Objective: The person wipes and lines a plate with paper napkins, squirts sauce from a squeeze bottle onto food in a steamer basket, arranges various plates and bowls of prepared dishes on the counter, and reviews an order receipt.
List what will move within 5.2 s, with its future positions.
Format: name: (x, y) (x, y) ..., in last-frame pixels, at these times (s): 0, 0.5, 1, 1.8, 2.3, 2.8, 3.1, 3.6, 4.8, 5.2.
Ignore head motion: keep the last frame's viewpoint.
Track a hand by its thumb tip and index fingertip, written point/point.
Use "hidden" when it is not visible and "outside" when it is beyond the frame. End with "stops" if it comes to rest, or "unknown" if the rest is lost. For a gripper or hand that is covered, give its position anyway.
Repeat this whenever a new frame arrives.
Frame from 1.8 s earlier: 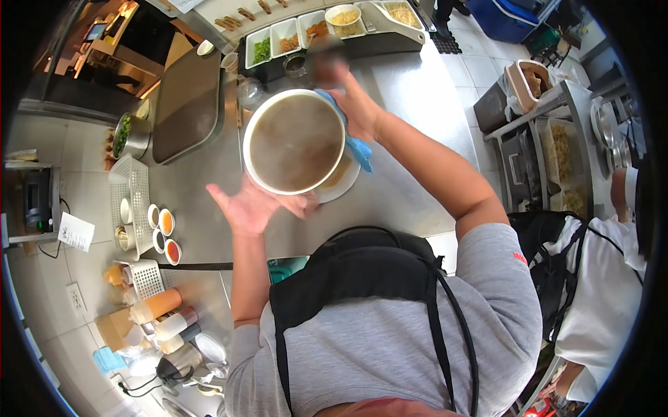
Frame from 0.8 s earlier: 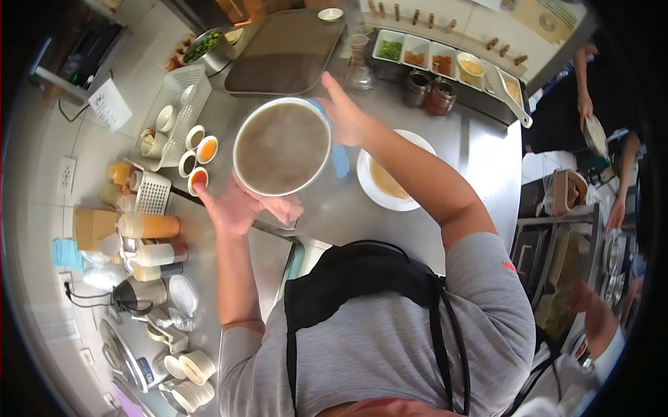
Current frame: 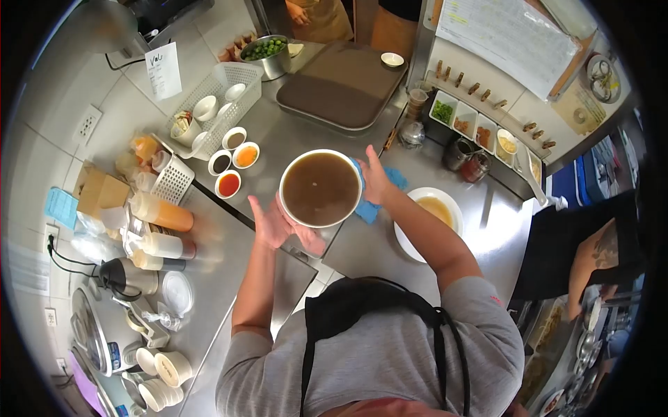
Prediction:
round white plate: (430, 222) (430, 222) (438, 233) (517, 261) (584, 298) (608, 282) (616, 269) (615, 263) (590, 258) (445, 329)
blue cloth: (374, 202) (378, 188) stops
pink cloth: (307, 237) (290, 230) stops
left hand: (246, 196)/(294, 187) (237, 202)/(251, 201) (228, 218)/(234, 214) (271, 222)/(263, 198) (485, 278)/(483, 262) (493, 286)/(494, 268) (491, 283)/(492, 265) (495, 281)/(495, 262) (474, 312)/(472, 299) (373, 376)/(369, 358)
right hand: (371, 144)/(341, 162) (444, 182)/(452, 174) (454, 244)/(458, 238) (514, 279)/(521, 274) (571, 304)/(574, 299) (599, 291)/(600, 288) (614, 276)/(617, 276) (614, 266)/(616, 263) (581, 272)/(583, 268) (471, 315)/(463, 301)

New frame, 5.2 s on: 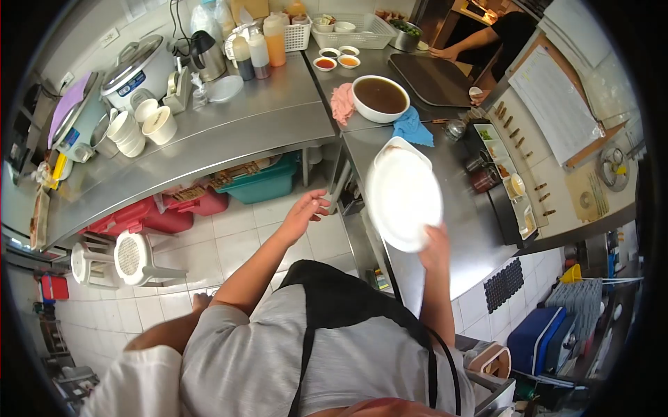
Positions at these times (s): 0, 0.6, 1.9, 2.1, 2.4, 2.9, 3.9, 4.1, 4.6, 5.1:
round white plate: (404, 199) (261, 127) (244, 92) (259, 93) (247, 92) (265, 100) (257, 102) (260, 100) (267, 100) (267, 100)
pink cloth: (342, 103) (342, 103) (285, 67) (243, 67) (249, 99) (240, 87) (306, 100) (307, 86) (307, 97) (307, 97)
left hand: (316, 201)/(324, 192) (248, 146)/(241, 133) (218, 94)/(226, 95) (229, 89)/(238, 92) (217, 97)/(224, 99) (235, 92)/(242, 94) (230, 103)/(237, 103) (235, 102)/(242, 104) (247, 121)/(247, 136) (254, 188)/(255, 179)
right hand: (424, 233)/(424, 217) (297, 118)/(296, 122) (279, 66)/(282, 56) (244, 70)/(245, 58) (245, 101)/(236, 97) (244, 85)/(235, 79) (300, 90)/(298, 91) (303, 87)/(305, 72) (309, 149)/(313, 137) (285, 248)/(291, 244)

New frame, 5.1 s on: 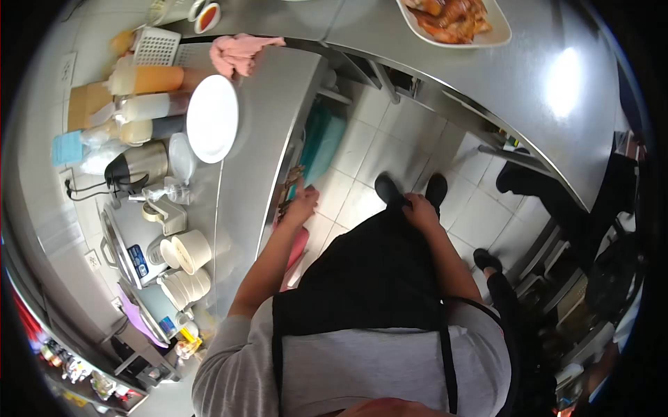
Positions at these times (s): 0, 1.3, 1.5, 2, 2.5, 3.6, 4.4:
right hand: (406, 208)/(407, 196) (433, 247)/(433, 241) (432, 246)/(432, 241) (431, 247)/(432, 241) (433, 245)/(433, 241) (404, 214)/(404, 207) (430, 224)/(430, 219)

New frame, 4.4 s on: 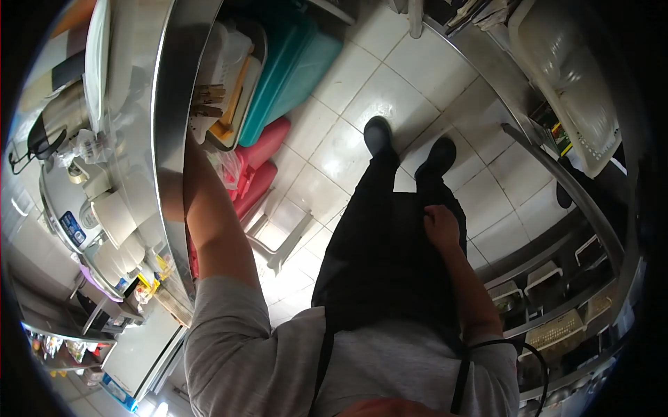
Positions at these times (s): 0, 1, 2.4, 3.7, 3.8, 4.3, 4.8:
clear plastic container: hidden (282, 89) (298, 81) hidden hidden hidden hidden
right hand: (427, 218)/(429, 210) (261, 112)/(273, 109) (224, 142)/(230, 132) (250, 79)/(249, 62) (250, 75)/(249, 59) (250, 75)/(248, 58) (263, 81)/(259, 64)

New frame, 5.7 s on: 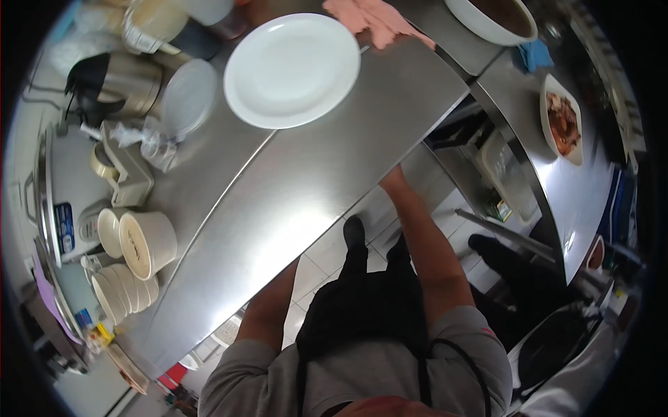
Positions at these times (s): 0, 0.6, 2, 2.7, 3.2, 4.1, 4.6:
white paper napkin: hidden hidden (402, 208) (276, 57) (281, 73) (275, 60) (286, 58)
right hand: (363, 156)/(366, 139) (365, 154)/(364, 151) (403, 230)/(389, 221) (322, 43)/(326, 24) (283, 93)/(263, 69) (283, 61)/(279, 25) (315, 49)/(311, 24)

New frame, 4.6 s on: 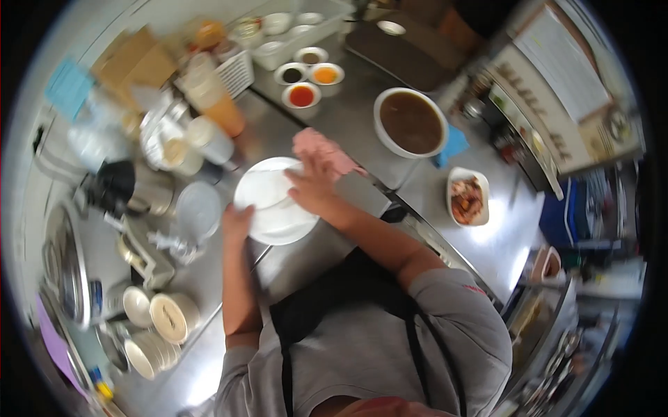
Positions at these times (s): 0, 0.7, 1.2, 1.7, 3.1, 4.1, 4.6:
round white plate: (278, 200) (420, 212) (513, 221) (482, 227) (446, 198) stops
blue cloth: (452, 145) (452, 145) (452, 145) (452, 145) (475, 114) (514, 262) (501, 189)
pink cloth: (325, 151) (325, 151) (325, 151) (325, 151) (323, 134) (337, 124) (368, 127)
square white dish of roast meat: (468, 197) (468, 197) (478, 186) (492, 160) stops
white paper napkin: (273, 196) (406, 200) (513, 217) (481, 222) (444, 195) stops
left hand: (252, 207)/(238, 199) (400, 196)/(400, 185) (480, 189)/(476, 193) (488, 169)/(473, 163) (342, 135)/(337, 129) (346, 136)/(349, 121) (376, 115)/(373, 102)
right hand: (292, 192)/(288, 173) (449, 208)/(453, 187) (528, 230)/(529, 226) (501, 228)/(503, 221) (485, 123)/(486, 112) (518, 268)/(522, 262) (516, 180)/(512, 175)

